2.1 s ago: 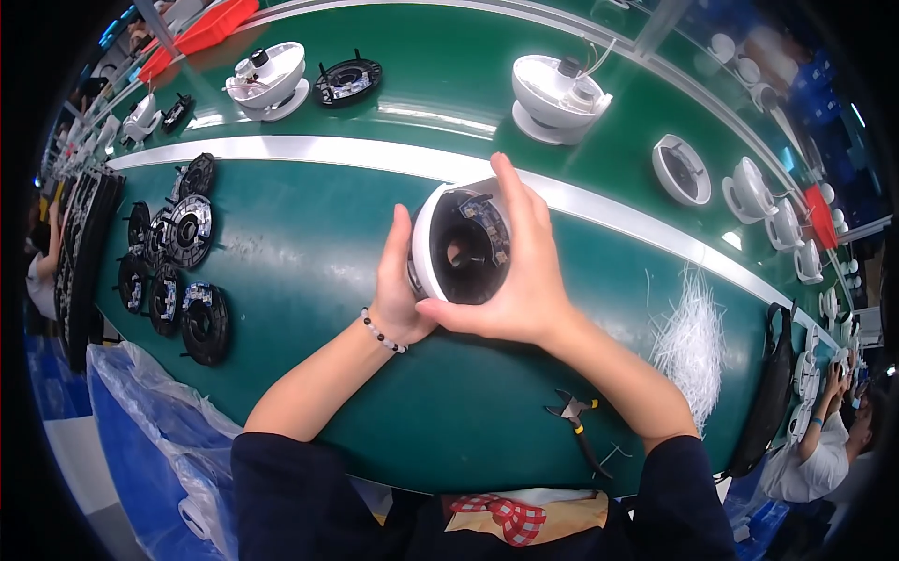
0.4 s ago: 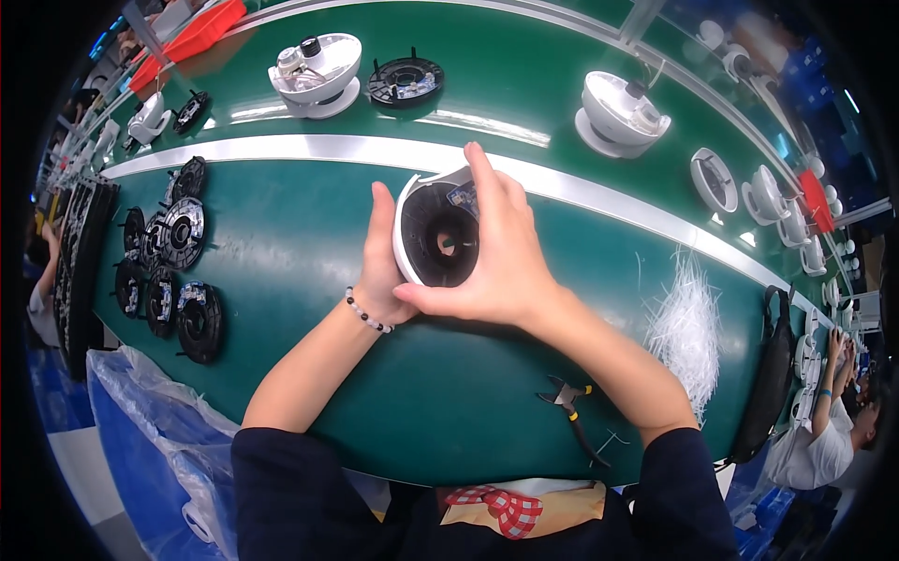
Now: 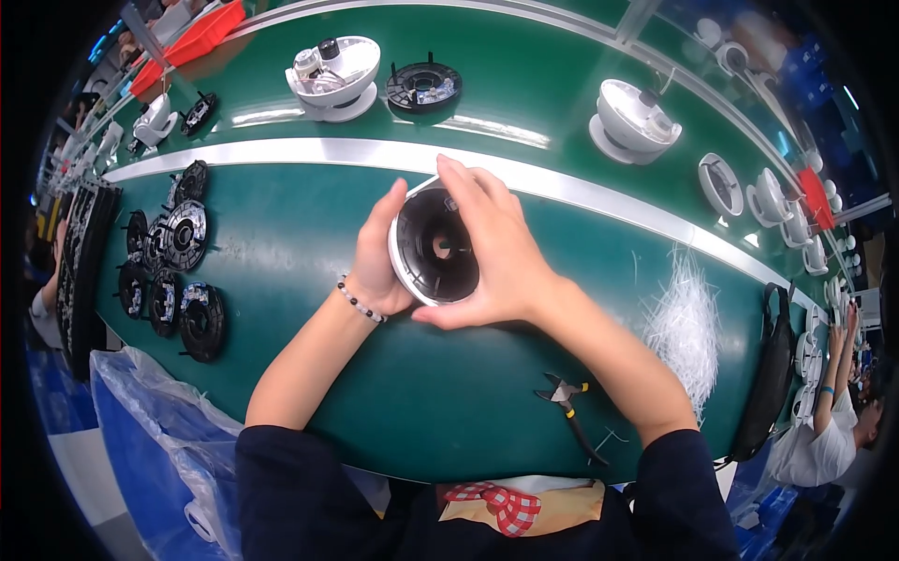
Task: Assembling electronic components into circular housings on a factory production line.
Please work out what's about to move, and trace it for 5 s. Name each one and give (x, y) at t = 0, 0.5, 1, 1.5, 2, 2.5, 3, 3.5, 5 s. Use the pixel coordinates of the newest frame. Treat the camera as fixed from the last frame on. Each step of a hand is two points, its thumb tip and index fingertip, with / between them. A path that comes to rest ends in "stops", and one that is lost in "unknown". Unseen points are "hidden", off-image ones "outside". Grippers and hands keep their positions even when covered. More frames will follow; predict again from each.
white housing ring: (438, 241) (494, 246) (581, 127) (682, 140) stops
black disc with circuit board: (437, 245) (498, 253) (592, 131) (713, 156) stops
black and yellow cutting pliers: (570, 410) (570, 410) (570, 410) (709, 335) (740, 143) (739, 143) (825, 178) (719, 328) (333, 325)
black disc with circuit board: (423, 88) (423, 88) (423, 88) (423, 88) (423, 88) (423, 88) (423, 88) (590, 122) (192, 246)
left hand: (391, 177)/(463, 191) (470, 172)/(516, 208) (543, 105)/(554, 107) (669, 74)/(679, 64) (680, 99)/(686, 99) (710, 112)/(707, 105) (725, 185)/(735, 181) (577, 137)/(582, 114) (260, 517)/(248, 512)
right hand: (430, 306)/(450, 158) (498, 315)/(511, 184) (576, 448)/(607, 371) (721, 362)/(739, 324) (750, 181)/(748, 147) (748, 177)/(748, 150) (816, 207)/(829, 174) (716, 362)/(744, 289) (352, 301)/(310, 253)

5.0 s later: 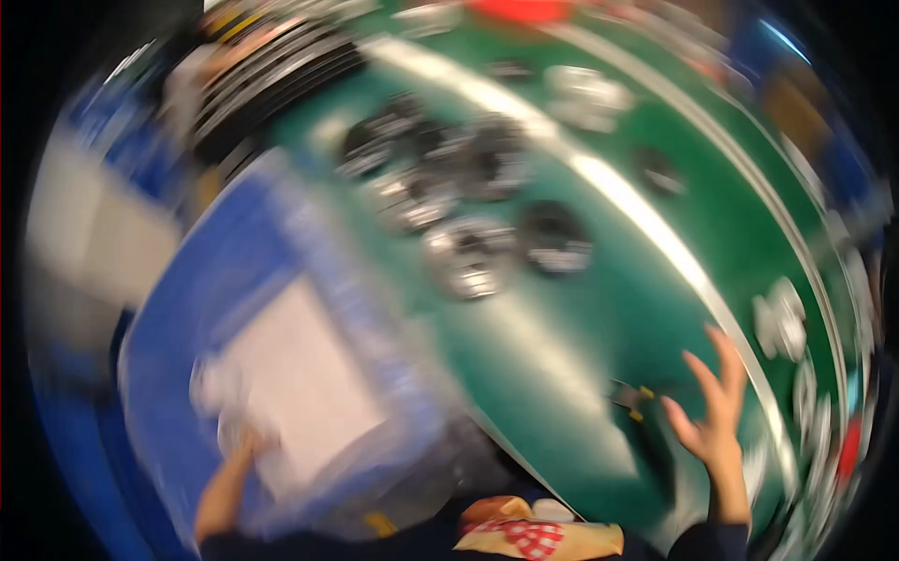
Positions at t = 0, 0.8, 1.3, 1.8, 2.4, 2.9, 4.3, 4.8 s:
black and yellow cutting pliers: (642, 407) (642, 407) (642, 407) (642, 407) (597, 342) (809, 410) (691, 417) (535, 409)
black disc with circuit board: (657, 171) (657, 171) (657, 171) (657, 171) (657, 171) (657, 171) (709, 215) (674, 259)
stack of white rings: (232, 407) (788, 510) (765, 510) (763, 500) stops
white housing ring: hidden hidden hidden (799, 443) (799, 443) (799, 443) (799, 443) (792, 413)
left hand: (261, 442)/(247, 426) (802, 479)/(805, 475) (767, 502)/(774, 483) (807, 265)/(809, 277) (801, 266)/(804, 279) (807, 343)/(814, 343) (715, 211)/(717, 175) (684, 245)/(695, 223)
right hand: (675, 395)/(690, 350) outside/(802, 510) (759, 535)/(759, 538) (593, 442)/(628, 362) (571, 393)/(612, 319) (786, 457)/(816, 424) (725, 473)/(750, 418) (757, 387)/(768, 403)

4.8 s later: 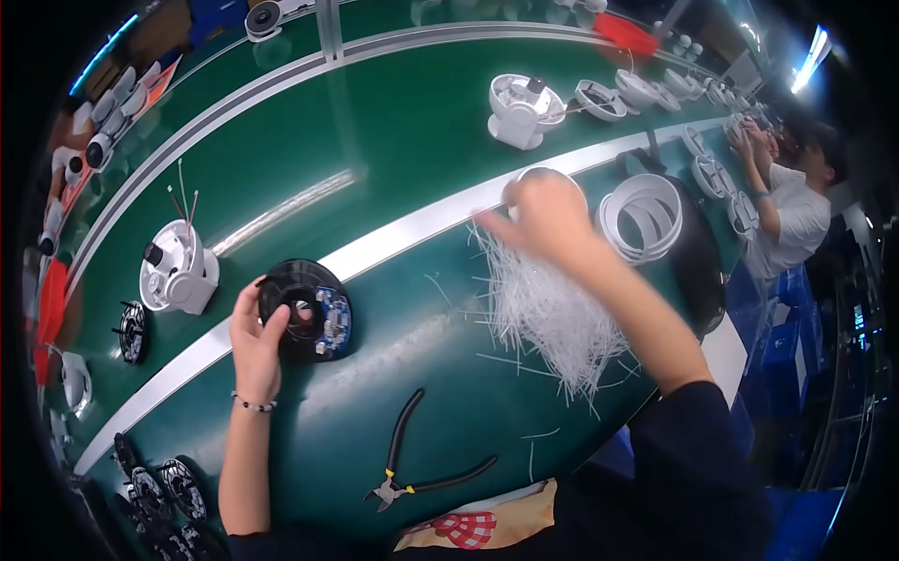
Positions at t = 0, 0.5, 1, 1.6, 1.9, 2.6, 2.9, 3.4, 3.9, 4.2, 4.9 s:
black disc with circuit board: (303, 310) (255, 313) (247, 308) (247, 317) (251, 355) (226, 379) (227, 391) (176, 412) (177, 419) (166, 425) (140, 411)
white housing ring: (545, 199) (345, 245) (363, 290) (314, 316) (309, 372) (258, 408) (191, 414) (135, 427) (140, 431) (130, 440) (107, 426)
left hand: (288, 304)/(274, 273) (251, 318)/(228, 293) (243, 316)/(220, 292) (248, 334)/(223, 304) (247, 367)/(229, 334) (229, 409)/(198, 366) (201, 415)/(210, 370) (140, 374)/(174, 357) (137, 375)/(166, 369) (121, 385)/(152, 375) (121, 420)/(129, 384)
right hand: (486, 237)/(517, 219) (414, 215)/(408, 260) (339, 260)/(336, 259) (362, 353)/(302, 257) (377, 412)/(288, 325) (290, 445)/(274, 342) (236, 448)/(206, 335) (200, 467)/(134, 345) (191, 472)/(139, 353) (186, 477)/(128, 367) (150, 453)/(111, 368)

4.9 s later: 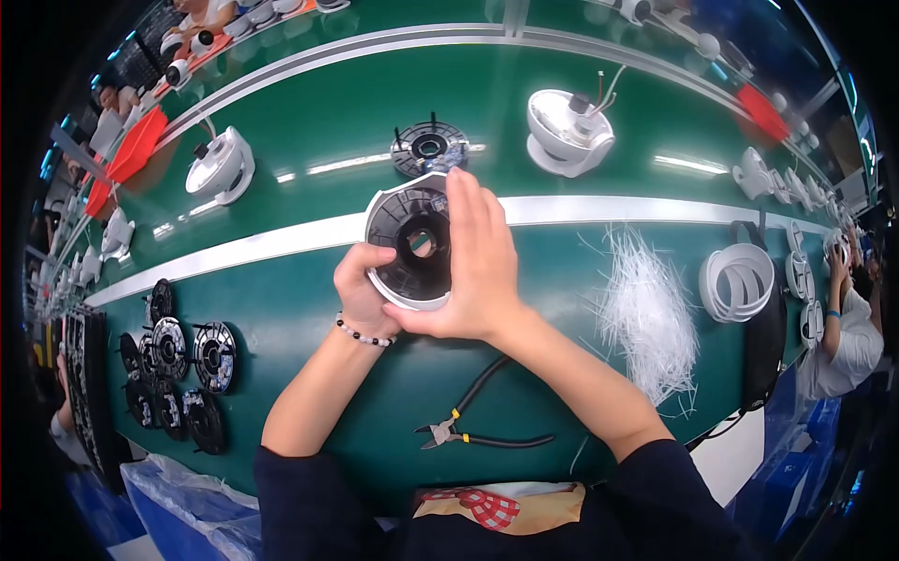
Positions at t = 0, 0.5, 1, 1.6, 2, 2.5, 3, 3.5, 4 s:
black and yellow cutting pliers: (469, 424) (439, 431) (710, 184) (644, 113) (651, 115) (608, 37) (296, 67) (300, 86) outside
black disc with circuit board: (419, 244) (319, 177) (338, 170) (373, 157) stops
white housing ring: (417, 241) (320, 177) (372, 162) stops
left hand: (379, 244)/(420, 206) (290, 169)/(307, 163) (507, 45)/(516, 30) (576, 98)/(572, 92) (602, 93)/(599, 92) (559, 231)/(588, 199) (258, 142)/(254, 135) (263, 118)/(262, 118) (366, 178)/(370, 168)
right hand: (398, 303)/(458, 172) (479, 464)/(443, 391) (733, 232)/(728, 183) (661, 133)/(662, 114) (669, 138)/(666, 121) (659, 82)/(637, 26) (322, 62)/(297, 45) (318, 80)/(294, 70) outside

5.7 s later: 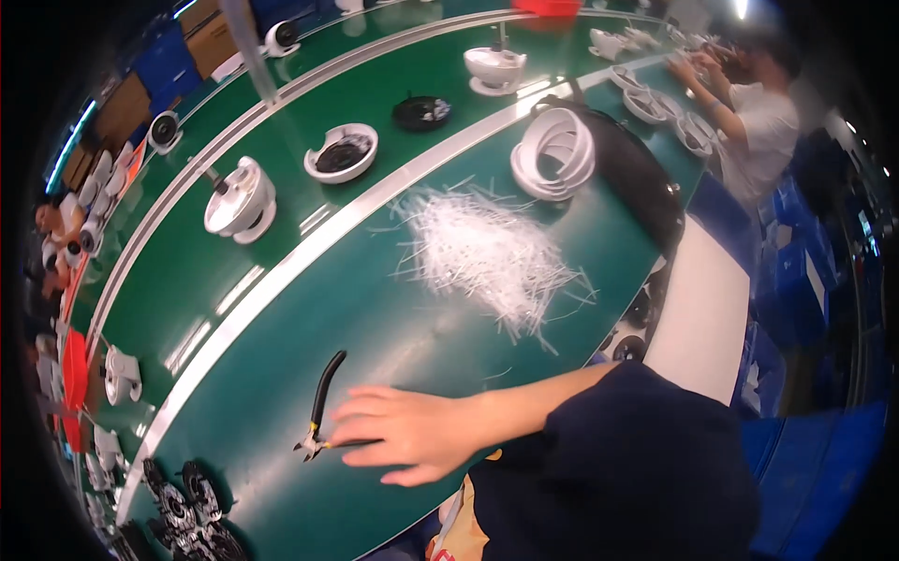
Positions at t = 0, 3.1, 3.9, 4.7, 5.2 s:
black disc with circuit board: (420, 112) (522, 87) (210, 459) (211, 475) (180, 431)
white housing ring: hidden hidden hidden (454, 141) (233, 369)
left hand: (232, 379)/(225, 327) outside (333, 537)/(331, 547) (185, 456)/(168, 441) (179, 439)/(169, 433)
right hand: (395, 475)/(352, 455) (520, 73)/(517, 70) (240, 466)/(230, 457) (502, 187)/(502, 167) (259, 420)/(253, 402)

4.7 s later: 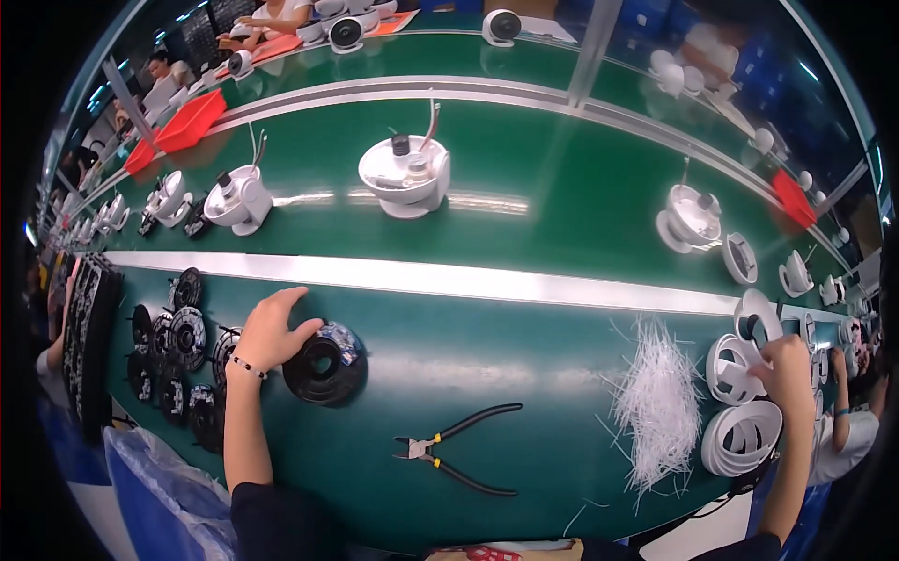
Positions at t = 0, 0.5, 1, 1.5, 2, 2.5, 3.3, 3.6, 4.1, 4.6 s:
black disc with circuit board: (324, 363) (337, 301) (350, 261) (350, 271) (314, 266) (284, 294) (263, 289) (254, 288) (219, 265) (269, 244)
white housing ring: (757, 323) (483, 317) (459, 266) (372, 249) (332, 249) (301, 272) (259, 288) (251, 286) (214, 261) (269, 236)
left hand: (312, 323)/(302, 290) (326, 306)/(318, 289) (354, 293)/(328, 254) (310, 262)/(357, 247) (317, 296)/(322, 251) (251, 255)/(306, 238) (223, 256)/(276, 238) (220, 255)/(269, 252) (183, 259)/(225, 220) (252, 220)/(294, 214)
right hand: (754, 374)/(766, 366) (465, 379)/(472, 359) (455, 304)/(449, 239) (364, 311)/(396, 191) (310, 293)/(376, 203) (277, 323)/(339, 227) (253, 338)/(279, 235) (247, 337)/(270, 235) (200, 311)/(261, 222) (230, 277)/(299, 207)

